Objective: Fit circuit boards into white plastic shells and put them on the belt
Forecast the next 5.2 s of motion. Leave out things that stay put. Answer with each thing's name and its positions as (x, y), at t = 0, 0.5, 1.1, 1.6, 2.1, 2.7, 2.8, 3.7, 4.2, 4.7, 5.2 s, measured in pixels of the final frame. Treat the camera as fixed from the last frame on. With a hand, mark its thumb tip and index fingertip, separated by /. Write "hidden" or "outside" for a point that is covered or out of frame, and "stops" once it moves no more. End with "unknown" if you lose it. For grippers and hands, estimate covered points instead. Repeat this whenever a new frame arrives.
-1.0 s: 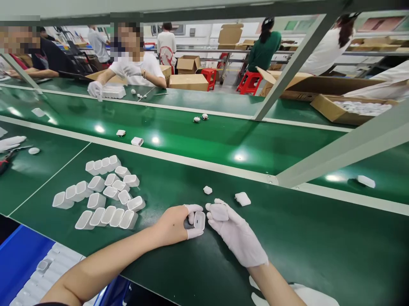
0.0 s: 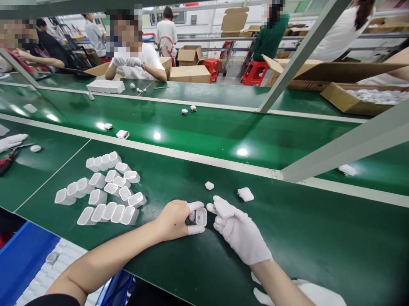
white plastic shell: (201, 218) (201, 217) (200, 223) (199, 230) (201, 222) (200, 221) (199, 221) (200, 220) (201, 221) (205, 228) (203, 230)
white-covered circuit board: (223, 207) (218, 204) (211, 214) (220, 212) (205, 221) (203, 222) (202, 222) (202, 220) (204, 221) (207, 226) hidden
left hand: (203, 227)/(203, 208) (202, 227)/(202, 208) (201, 235)/(191, 218) (200, 243)/(205, 218) (200, 235)/(202, 216) (200, 235)/(198, 218) (199, 235)/(198, 219) (198, 233)/(198, 217) (197, 232)/(198, 217) (205, 239)/(200, 226) (204, 236)/(202, 217)
right hand: (225, 202)/(215, 197) (223, 209)/(216, 193) (210, 213)/(206, 201) (218, 213)/(220, 200) (205, 228)/(205, 211) (206, 228)/(200, 211) (206, 227)/(200, 211) (207, 226)/(200, 208) (203, 231)/(203, 203) (201, 224)/(201, 212) (203, 238)/(207, 216)

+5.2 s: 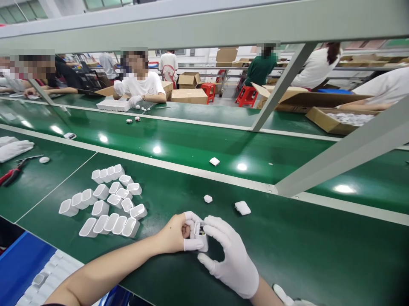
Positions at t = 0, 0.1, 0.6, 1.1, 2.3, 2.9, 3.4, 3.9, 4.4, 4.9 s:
white plastic shell: (202, 241) (202, 242) (199, 252) (200, 252) (203, 257) (203, 255) (200, 259) (201, 258) (201, 254) (201, 244)
left hand: (202, 247)/(200, 229) (202, 249)/(200, 232) (202, 262)/(200, 244) (200, 259)/(200, 242) (200, 281)/(198, 246) (198, 292)/(201, 248) (195, 292)/(201, 250) (199, 285)/(205, 248) (197, 270)/(202, 246) (205, 237)/(199, 240)
right hand: (202, 249)/(205, 226) (203, 246)/(204, 230) (200, 251)/(200, 244) (200, 247)/(202, 240) (201, 254)/(200, 255) (205, 252)/(200, 259) (203, 255)/(202, 268) (205, 251)/(203, 264) (205, 251)/(201, 256) (199, 252)/(200, 232)

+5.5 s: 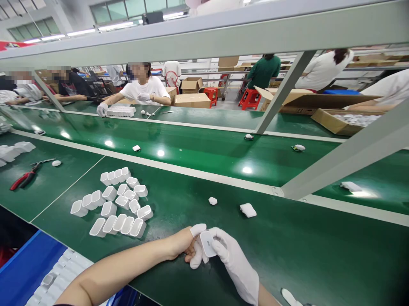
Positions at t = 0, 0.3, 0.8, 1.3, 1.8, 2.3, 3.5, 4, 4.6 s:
white plastic shell: (208, 244) (208, 224) (211, 179) (202, 164) stops
white-covered circuit board: (248, 210) (248, 210) (252, 213) (257, 215) (240, 221) (231, 226) (225, 218) (224, 220) (218, 222)
white plastic shell: (145, 213) (145, 213) (145, 213) (144, 214) (144, 214) (193, 218) (212, 220) (204, 222) (203, 223)
left hand: (206, 225)/(205, 258) (203, 215)/(204, 224) (212, 181)/(204, 174) (200, 165)/(196, 157) (139, 221)/(143, 214) (195, 221)/(196, 212) (202, 233)/(206, 217) (200, 231)/(205, 211) (203, 235)/(205, 210)
right hand: (210, 237)/(207, 244) (215, 227)/(212, 217) (246, 225)/(249, 204) (248, 217)/(251, 203) (229, 222)/(231, 203) (225, 228)/(224, 206) (227, 219)/(227, 210) (226, 217)/(224, 209) (217, 225)/(219, 210)

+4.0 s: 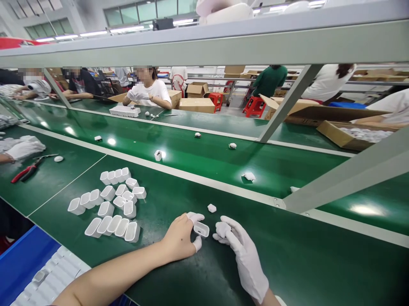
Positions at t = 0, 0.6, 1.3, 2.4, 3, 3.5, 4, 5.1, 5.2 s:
white-covered circuit board: (222, 229) (216, 232) (206, 236) (212, 240) hidden hidden hidden hidden hidden
white plastic shell: (201, 229) (200, 231) (204, 236) (209, 243) (206, 242) (207, 257) (210, 249) (225, 246) (225, 247)
white-covered circuit board: (295, 190) (295, 190) (295, 190) (295, 190) (295, 190) (295, 190) (295, 190) (204, 195) (205, 198)
left hand: (197, 238)/(204, 218) (200, 243)/(204, 217) (203, 247)/(209, 220) (205, 249)/(215, 225) (207, 250)/(206, 212) (209, 263)/(212, 227) (211, 251)/(212, 224) (204, 197)/(202, 187) (206, 208)/(206, 192)
right hand: (224, 226)/(223, 218) (215, 234)/(218, 218) (208, 242)/(205, 224) (205, 239)/(201, 226) (209, 252)/(209, 232) (208, 249)/(208, 252) (208, 244)/(208, 233) (222, 248)/(225, 238) (227, 247)/(225, 240)

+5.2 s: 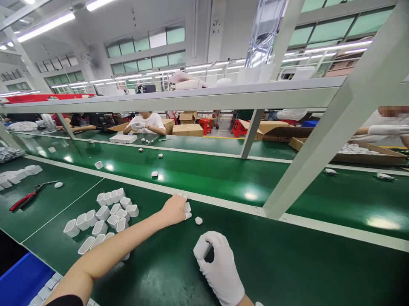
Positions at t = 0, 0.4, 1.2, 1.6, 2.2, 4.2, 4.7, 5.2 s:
white plastic shell: (202, 247) (197, 255) (195, 258) (199, 251) (199, 253) outside outside (188, 282)
left hand: (190, 218)/(191, 204) (199, 272)/(202, 246) (196, 270)/(195, 254) (196, 254)/(190, 257) (197, 254)/(194, 261) unknown
right hand: (205, 249)/(203, 242) (203, 248)/(198, 239) (195, 256)/(198, 251) (196, 240)/(198, 251) (196, 239)/(197, 252) outside/(193, 291) (201, 292)/(189, 285) (186, 290)/(188, 262)

